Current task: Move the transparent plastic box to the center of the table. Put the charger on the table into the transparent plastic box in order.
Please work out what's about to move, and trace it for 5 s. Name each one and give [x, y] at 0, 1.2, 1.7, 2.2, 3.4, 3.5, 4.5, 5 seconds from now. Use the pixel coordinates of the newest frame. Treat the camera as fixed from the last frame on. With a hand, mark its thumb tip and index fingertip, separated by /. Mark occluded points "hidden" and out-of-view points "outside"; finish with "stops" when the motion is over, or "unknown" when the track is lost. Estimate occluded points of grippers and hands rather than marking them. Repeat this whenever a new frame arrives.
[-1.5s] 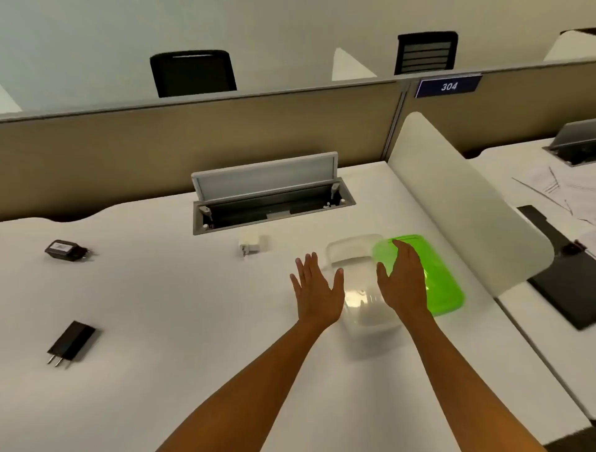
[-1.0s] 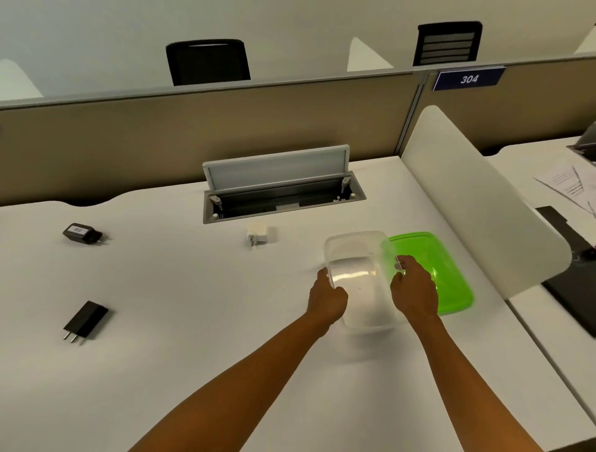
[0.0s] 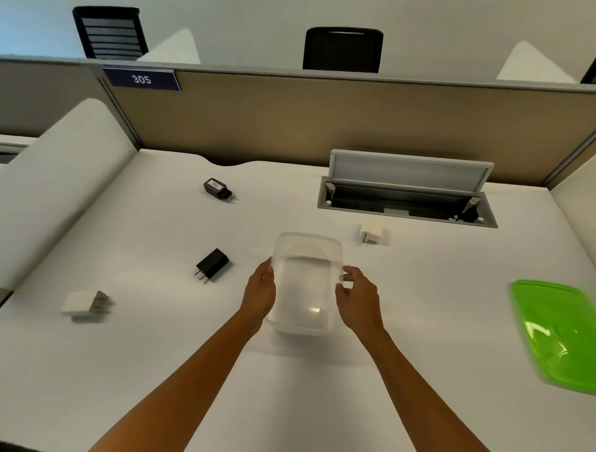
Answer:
transparent plastic box: [305, 283] [297, 282] [297, 283] [296, 282] [292, 278] stops
small white charger: [371, 234] [366, 247] [372, 264] [354, 252] [289, 311] stops
plain black charger: [212, 264] [212, 264] [212, 264] [212, 264] [212, 264] [212, 264] [229, 247] [293, 285]
left hand: [268, 265]/[274, 259] [259, 268]/[266, 262] [259, 268]/[267, 264] [258, 268]/[266, 264] [227, 284]/[225, 276] [213, 298]/[208, 287] [210, 316]/[201, 297] [210, 316]/[201, 298]
right hand: [338, 284]/[343, 268] [366, 257]/[369, 237] [367, 276]/[375, 254] [331, 264]/[349, 244] [277, 266]/[277, 257] [264, 254]/[261, 245] [222, 259]/[228, 239] [288, 297]/[293, 278]

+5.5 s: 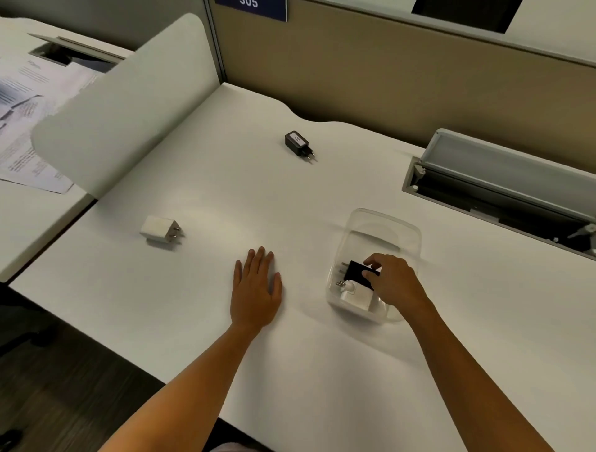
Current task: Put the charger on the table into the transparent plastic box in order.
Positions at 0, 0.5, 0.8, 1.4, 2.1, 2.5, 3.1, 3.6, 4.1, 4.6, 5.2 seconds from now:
large white charger: [160, 229] [160, 229] [162, 225] [258, 231] [366, 248] [355, 253] stops
black charger with white label: [298, 144] [298, 144] [298, 144] [298, 144] [298, 144] [298, 144] [298, 144] [301, 142] [302, 148] [346, 176] [380, 236]
left hand: [276, 275]/[268, 253] [196, 234]/[163, 230] [184, 221]/[142, 231] [264, 241]/[242, 220] [368, 261]/[382, 234] [367, 252]/[378, 242] [317, 181]/[314, 171] [319, 148]/[296, 137] [309, 159]/[300, 147] [348, 188]/[345, 164] [370, 241]/[386, 221]
right hand: [367, 269]/[367, 261] [365, 271]/[369, 259] [372, 264]/[375, 251] [419, 266]/[434, 252] [422, 274]/[418, 272] [419, 268]/[415, 266] [410, 248]/[409, 249] [409, 243]/[407, 242] [407, 242]/[406, 241] [409, 246]/[408, 249] [416, 271]/[418, 269]

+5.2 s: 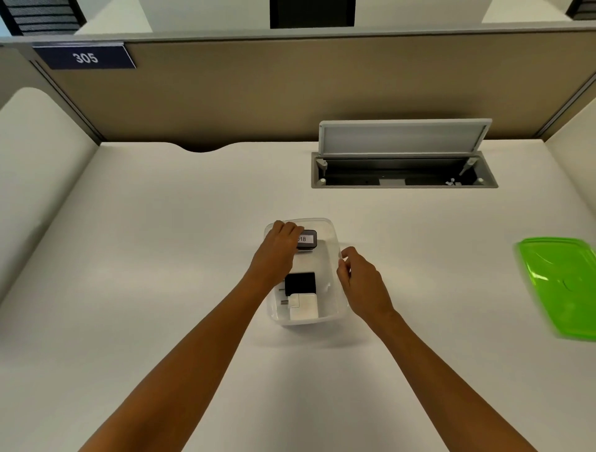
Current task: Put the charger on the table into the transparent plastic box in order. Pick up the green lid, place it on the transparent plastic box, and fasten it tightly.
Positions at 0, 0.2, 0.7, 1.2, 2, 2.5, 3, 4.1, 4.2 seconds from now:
transparent plastic box: [304, 271] [304, 271] [304, 271] [304, 271] [304, 271] [304, 271] [304, 271] [324, 270] [323, 270]
green plastic lid: [565, 286] [565, 286] [565, 286] [565, 286] [519, 291] [447, 260] [363, 232] [323, 269] [322, 270]
left hand: [292, 250]/[299, 226] [291, 251]/[299, 236] [277, 259]/[272, 247] [280, 261]/[282, 247] [279, 259]/[281, 246] [279, 260]/[281, 245] [279, 263]/[280, 247] [302, 300]/[282, 273] [300, 303]/[286, 282]
right hand: [339, 262]/[341, 259] [340, 263]/[342, 262] [350, 264]/[351, 265] [465, 287]/[484, 276] [484, 300]/[476, 282] [435, 262]/[437, 241] [413, 232]/[417, 220] [342, 265]/[359, 249] [339, 268]/[358, 249]

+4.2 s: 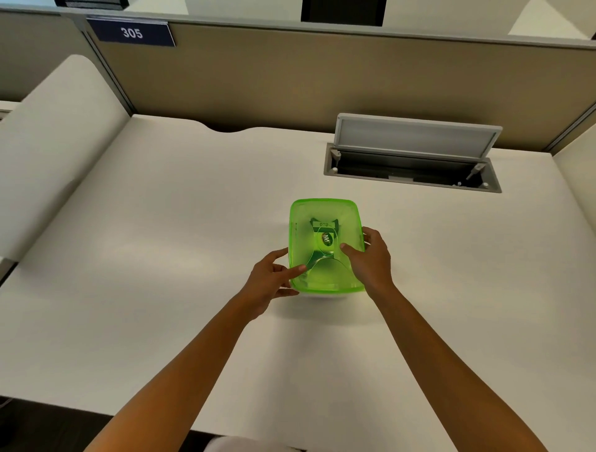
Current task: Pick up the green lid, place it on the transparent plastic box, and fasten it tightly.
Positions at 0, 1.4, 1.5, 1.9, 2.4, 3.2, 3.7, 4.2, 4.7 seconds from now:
transparent plastic box: [326, 254] [336, 257] [336, 257] [337, 256] [339, 268] stops
green plastic lid: [326, 245] [338, 251] [338, 251] [338, 248] [343, 260] stops
left hand: [303, 268]/[292, 251] [291, 220]/[290, 242] [291, 216]/[291, 238] [288, 219]/[293, 234] [287, 246]/[285, 278] [302, 213]/[301, 232] [302, 214]/[294, 236] [322, 244]/[317, 225] [324, 244]/[316, 223]
right hand: [342, 243]/[361, 229] [380, 254]/[378, 255] [380, 253]/[378, 253] [381, 247]/[380, 250] [388, 237]/[382, 248] [377, 228]/[373, 238] [377, 228]/[375, 237] [342, 250]/[353, 230] [334, 255]/[351, 231]

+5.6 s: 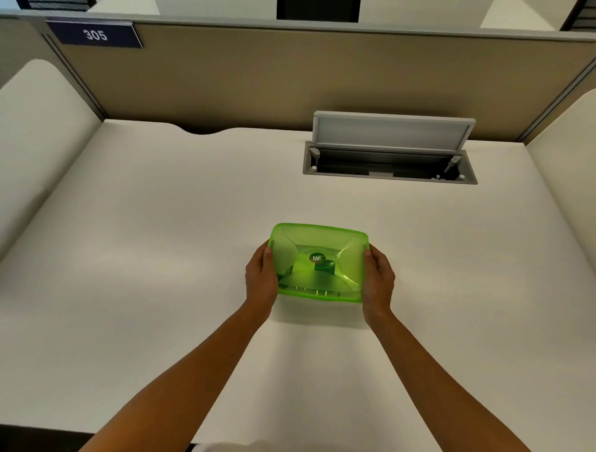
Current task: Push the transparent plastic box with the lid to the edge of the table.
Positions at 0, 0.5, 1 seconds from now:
transparent plastic box: [319, 267] [308, 214] [309, 184]
green plastic lid: [319, 261] [307, 208] [309, 179]
left hand: [267, 251]/[278, 244] [258, 201]/[267, 195] [265, 170]/[272, 166]
right hand: [367, 254]/[364, 248] [356, 195]/[356, 189] [352, 171]/[353, 169]

